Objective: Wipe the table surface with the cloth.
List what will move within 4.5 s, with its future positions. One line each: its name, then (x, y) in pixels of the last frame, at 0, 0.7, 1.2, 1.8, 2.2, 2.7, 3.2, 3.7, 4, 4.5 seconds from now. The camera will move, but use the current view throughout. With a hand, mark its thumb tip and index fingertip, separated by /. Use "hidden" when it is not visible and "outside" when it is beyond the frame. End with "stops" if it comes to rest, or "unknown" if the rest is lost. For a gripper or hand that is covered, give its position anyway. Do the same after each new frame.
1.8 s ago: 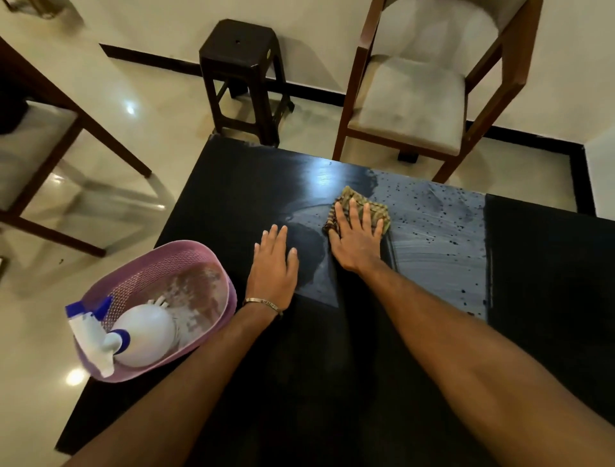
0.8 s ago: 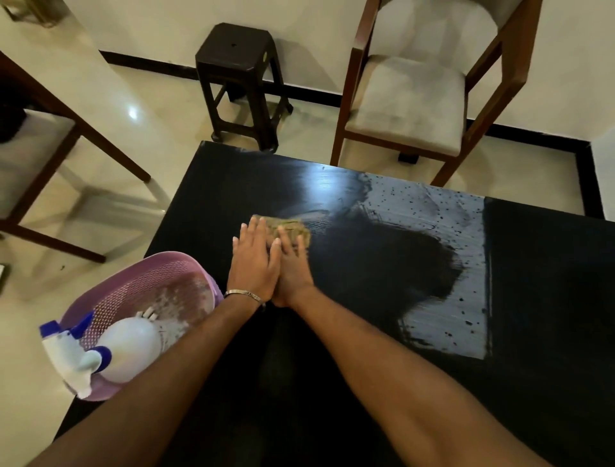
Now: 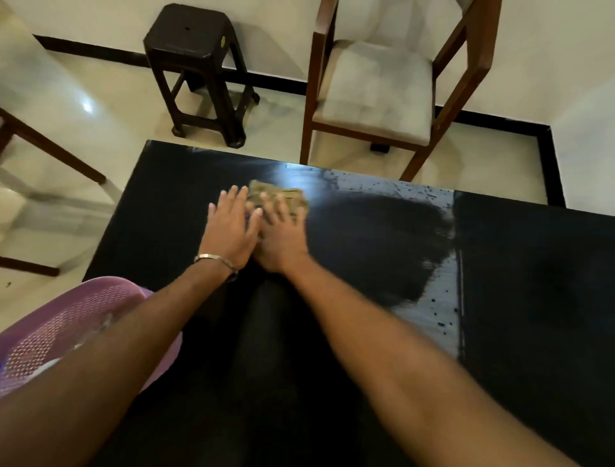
checked olive-brown cloth: (278, 202) (563, 259) (288, 285) (447, 305) (450, 347) (352, 344) (577, 321) (299, 179) (355, 185) (499, 212)
left hand: (255, 210)/(243, 185) (317, 204)/(305, 179) (323, 209)/(312, 181) (347, 235)/(337, 203) (348, 278)/(341, 241) (327, 305)/(330, 264) (315, 285)/(317, 245) (269, 256)/(265, 217) (267, 257)/(262, 219) (280, 245)/(270, 206)
right hand: (250, 241)/(255, 202) (531, 254)/(551, 243) (269, 319)/(264, 288) (412, 323)/(425, 296) (424, 371)/(432, 336) (322, 376)/(324, 334) (540, 311)/(564, 298) (277, 200)/(279, 175) (337, 198)/(340, 174) (470, 212)/(485, 195)

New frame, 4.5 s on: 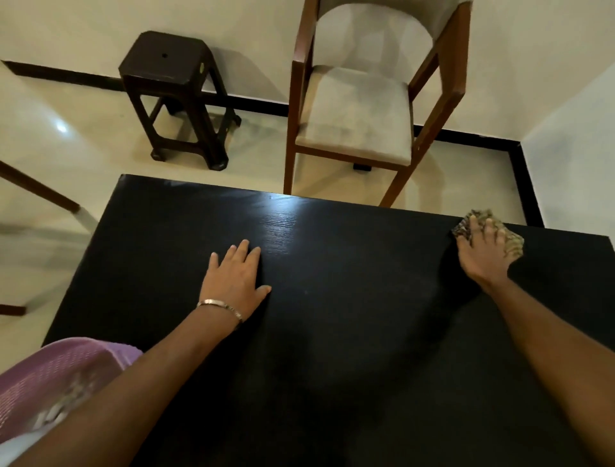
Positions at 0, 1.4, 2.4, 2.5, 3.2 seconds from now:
checked olive-brown cloth: (488, 236) (425, 230) outside outside outside
left hand: (269, 282)/(257, 241) (255, 275)/(242, 235) (371, 432)/(359, 377) (397, 459)/(384, 400) outside
right hand: (460, 238)/(473, 219) (405, 246)/(410, 222) outside outside outside

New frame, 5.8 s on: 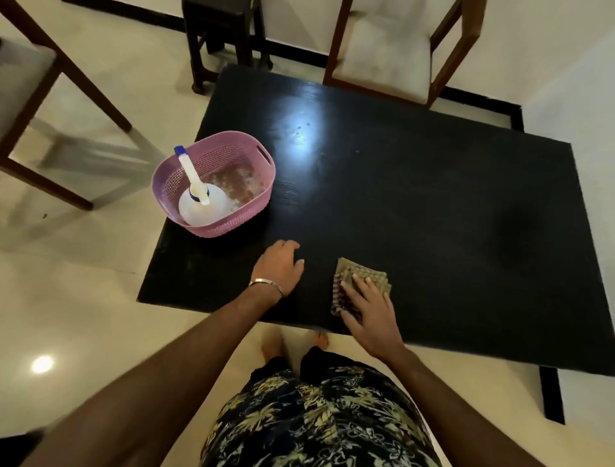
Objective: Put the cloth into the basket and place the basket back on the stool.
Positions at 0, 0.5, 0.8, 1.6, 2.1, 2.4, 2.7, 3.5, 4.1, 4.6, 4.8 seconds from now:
checked olive-brown cloth: (360, 286) (363, 295) (364, 296) (316, 212) (261, 161) (249, 149) (237, 151) (232, 163) (235, 167) (246, 181) (246, 181)
left hand: (302, 259)/(297, 242) (350, 283)/(336, 282) (355, 292)/(346, 291) (299, 215)/(299, 214) (242, 163)/(231, 160) (228, 152)/(219, 147) (225, 159)/(215, 150) (221, 165)/(231, 167) (250, 175)/(236, 173) (241, 207)/(235, 205) (205, 230)/(188, 235)
right hand: (343, 310)/(344, 279) (372, 293)/(377, 303) (371, 297)/(379, 294) (326, 204)/(334, 198) (277, 152)/(276, 154) (261, 136)/(260, 128) (256, 146)/(240, 150) (244, 169)/(242, 177) (256, 168)/(253, 175) (278, 170)/(277, 172) (279, 171)/(286, 168)

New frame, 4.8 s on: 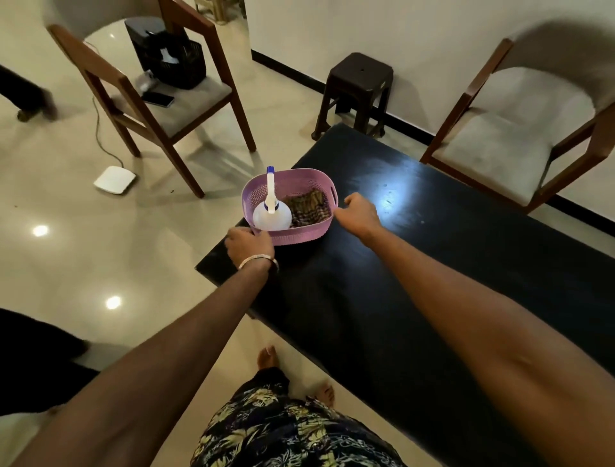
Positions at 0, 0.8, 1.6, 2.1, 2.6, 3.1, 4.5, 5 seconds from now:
checked olive-brown cloth: (307, 207) (303, 206) (283, 190) (248, 154) (231, 121) (260, 94) (368, 33) (370, 54)
pink plastic basket: (289, 206) (295, 209) (274, 193) (246, 158) (231, 124) (257, 98) (361, 34) (364, 53)
left hand: (261, 232)/(248, 231) (246, 205)/(246, 211) (224, 184)/(221, 191) (199, 138)/(196, 144) (190, 102)/(187, 106) (223, 73)/(221, 78) (344, 16)/(343, 20) (349, 40)/(349, 44)
right hand: (337, 210)/(343, 210) (325, 195)/(328, 203) (313, 187)/(314, 195) (269, 153)/(272, 159) (249, 116)/(253, 122) (274, 90)/(279, 95) (379, 38)/(379, 40) (383, 55)/(382, 58)

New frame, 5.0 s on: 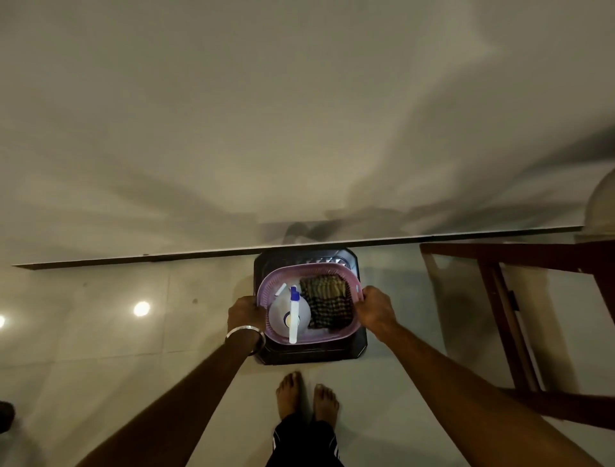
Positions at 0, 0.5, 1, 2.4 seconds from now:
left hand: (262, 305)/(265, 311) (263, 299)/(262, 303) (262, 332)/(260, 333) outside
right hand: (359, 301)/(359, 301) (355, 299)/(354, 297) (360, 313)/(362, 309) outside

